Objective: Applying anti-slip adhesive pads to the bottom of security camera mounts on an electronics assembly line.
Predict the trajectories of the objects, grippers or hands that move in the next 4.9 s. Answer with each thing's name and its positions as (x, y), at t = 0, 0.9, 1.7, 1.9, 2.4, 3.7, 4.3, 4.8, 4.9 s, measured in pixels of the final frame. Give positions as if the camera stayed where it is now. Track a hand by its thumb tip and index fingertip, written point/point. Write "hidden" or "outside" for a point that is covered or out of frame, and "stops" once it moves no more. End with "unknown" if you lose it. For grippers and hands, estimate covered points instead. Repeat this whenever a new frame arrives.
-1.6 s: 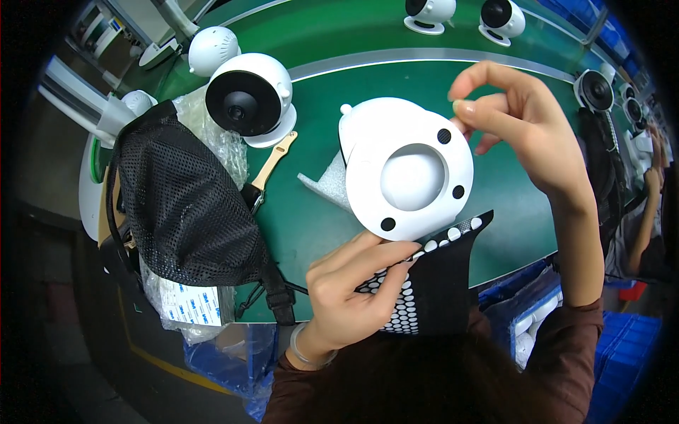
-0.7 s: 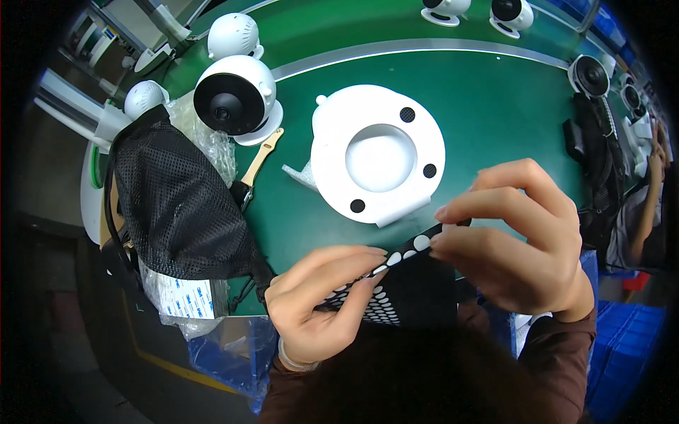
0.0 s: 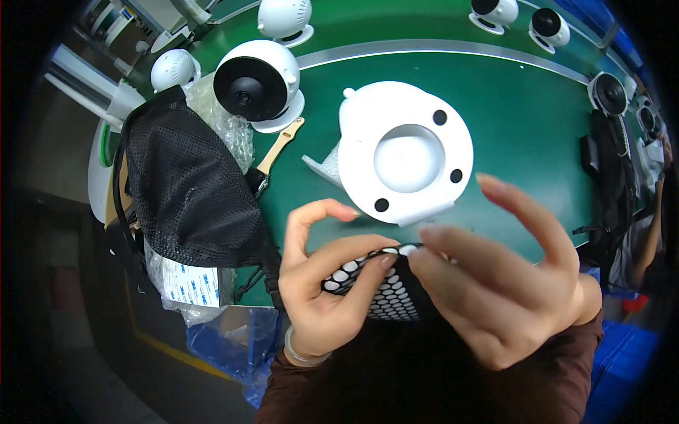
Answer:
white security camera with ring base: (405, 152) (392, 149) (394, 150) (393, 151) (431, 55) outside stops
white security camera with ring base: (284, 18) (284, 18) (284, 18) (284, 18) (284, 18) outside (400, 152) (407, 156) (407, 156)
black sheet of adhesive pads: (395, 284) (417, 260) (415, 265) (415, 264) (400, 249) (389, 258) (417, 273) (415, 298) (423, 298)
left hand: (375, 256)/(378, 240) (392, 241)/(391, 222) (397, 239)/(397, 223) (397, 237)/(397, 221) (361, 239)/(355, 228) (344, 254)/(338, 244) (386, 240)/(386, 226) (373, 275)/(374, 265) (382, 276)/(386, 267)
right hand: (439, 284)/(429, 270) (368, 142)/(376, 132) (367, 149)/(375, 141) (369, 149)/(376, 140) outside/(406, 8) (434, 15)/outside (377, 118)/(399, 108) (470, 268)/(457, 236) (471, 270)/(465, 241)

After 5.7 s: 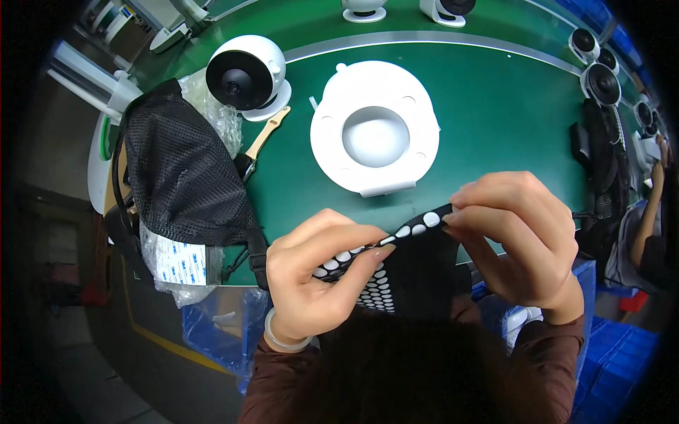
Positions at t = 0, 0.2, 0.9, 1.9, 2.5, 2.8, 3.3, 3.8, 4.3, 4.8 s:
white security camera with ring base: (375, 127) (375, 127) (390, 129) (393, 128) (392, 130) (392, 130) (383, 130) stops
black sheet of adhesive pads: (408, 265) (409, 264) (416, 249) (417, 244) (416, 244) (415, 247) (420, 271) (438, 287) (445, 281) (441, 286)
left hand: (378, 249)/(378, 234) (374, 247)/(375, 233) (390, 218)/(388, 201) (392, 216)/(393, 199) (391, 217)/(391, 201) (383, 218)/(382, 204) (398, 266)/(398, 229) (404, 266)/(409, 239) (409, 254)/(426, 233) (416, 256)/(425, 239)
right hand: (464, 224)/(468, 217) (468, 240)/(467, 235) (446, 101)/(444, 100) (440, 98)/(445, 96) (438, 101)/(446, 97) (463, 80)/(455, 67) (473, 237)/(489, 201) (470, 252)/(472, 220) (465, 263)/(478, 237) (469, 254)/(477, 239)

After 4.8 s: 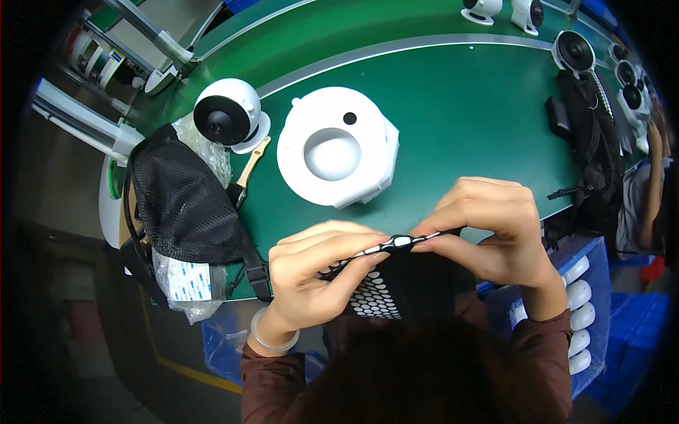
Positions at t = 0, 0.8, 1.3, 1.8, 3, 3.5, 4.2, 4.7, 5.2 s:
black sheet of adhesive pads: (401, 278) (395, 265) (388, 264) (380, 269) (367, 252) (360, 256) (362, 259) (365, 258) (369, 257)
left hand: (378, 253)/(380, 236) (353, 248)/(360, 226) (353, 246)/(361, 228) (359, 244)/(368, 225) (343, 217)/(342, 204) (337, 223)/(336, 209) (341, 236)/(345, 214) (342, 228)/(343, 220) (341, 229)/(342, 216)
right hand: (425, 245)/(426, 229) (429, 229)/(424, 200) (426, 240)/(415, 202) (400, 232)/(393, 223) (358, 185)/(353, 177) (365, 173)/(355, 167) (397, 221)/(385, 206) (396, 232)/(382, 210) (420, 154)/(421, 151)

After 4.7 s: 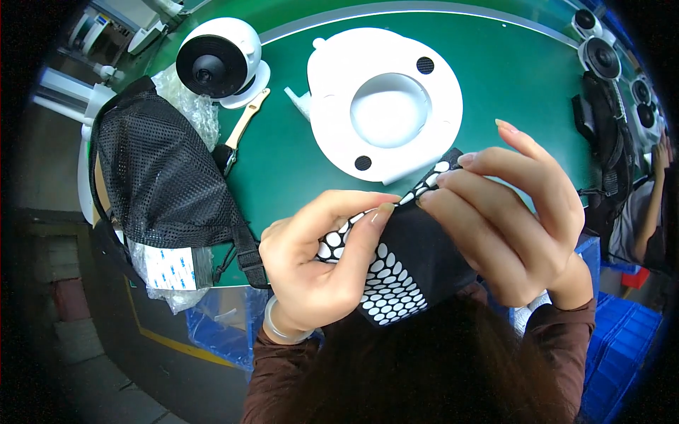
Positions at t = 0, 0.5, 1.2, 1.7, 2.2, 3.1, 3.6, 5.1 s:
white security camera with ring base: (384, 104) (386, 101) (379, 104) (377, 105) (375, 103) (372, 99) (368, 100) outside
black sheet of adhesive pads: (408, 254) (407, 250) (407, 242) (400, 241) (401, 240) (398, 248) (390, 248) (362, 234)
small round black pad: hidden (466, 137) (439, 130) (435, 130) (435, 130) hidden hidden hidden
left hand: (373, 211)/(378, 202) (370, 211)/(375, 195) (363, 199)/(367, 183) (358, 199)/(361, 185) unknown
right hand: (449, 225)/(441, 197) (481, 131)/(481, 127) (451, 125)/(458, 127) (453, 187)/(451, 168) (455, 184)/(452, 170) (364, 85)/(368, 76) (344, 93)/(354, 84) outside

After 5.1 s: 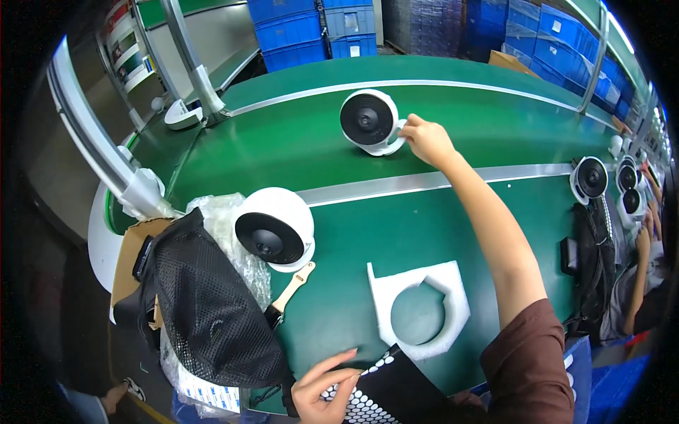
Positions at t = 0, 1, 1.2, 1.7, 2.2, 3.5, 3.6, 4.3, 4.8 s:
white security camera with ring base: (371, 121) (552, 127) stops
left hand: (355, 380)/(354, 373) (342, 364)/(339, 359) (351, 366)/(349, 360) (353, 367)/(353, 361) (314, 366)/(314, 353) (350, 379)/(352, 373) (350, 378)/(354, 372) (353, 377)/(357, 371) (355, 371)/(357, 366)
right hand: (410, 140)/(402, 141) (383, 231)/(405, 228) (388, 241)/(380, 228) (364, 364)/(347, 354) (339, 373)/(331, 354) (416, 361)/(399, 345) (417, 365)/(398, 350) (413, 357)/(407, 353) (424, 350)/(415, 349)

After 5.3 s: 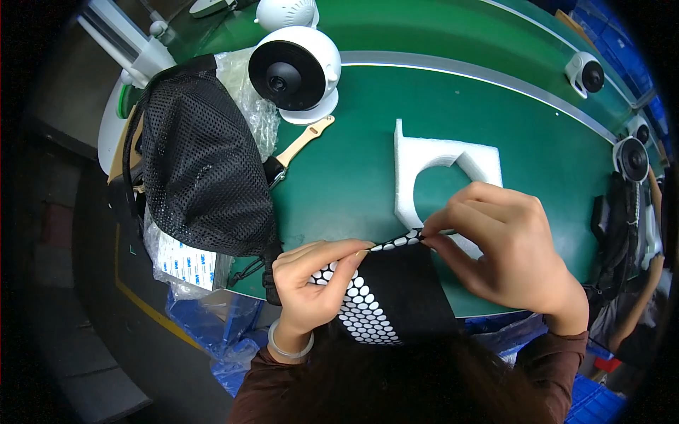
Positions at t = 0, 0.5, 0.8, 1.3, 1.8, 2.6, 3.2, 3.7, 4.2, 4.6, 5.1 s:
white security camera with ring base: (286, 13) (286, 13) (286, 13) (286, 13) outside (454, 197) (469, 196) (447, 191) (463, 186) (466, 183) (469, 182)
black sheet of adhesive pads: (393, 294) (390, 284) (407, 285) (364, 251) (384, 272) (428, 317) (458, 325) (448, 324) (450, 332) (444, 334) (444, 336)
small round black pad: hidden hidden hidden hidden hidden (548, 146) (531, 79) (539, 124) (456, 266) (451, 262) (453, 260)
left hand: (356, 250)/(363, 244) (354, 250)/(357, 243) (370, 253)/(372, 245) (321, 269)/(327, 257) (320, 248)/(315, 240) (406, 275)/(415, 268) (446, 284)/(460, 277) (438, 279)/(448, 273) (450, 285)/(469, 274) stops
right hand: (441, 239)/(450, 233) (477, 204)/(476, 178) (400, 50)/outside (306, 15)/(285, 5) (318, 17)/(294, 12) (474, 254)/(547, 150) (514, 207)/(522, 85) (502, 228)/(538, 134) (474, 269)/(477, 259) (472, 262)/(476, 258) (472, 262)/(478, 260)

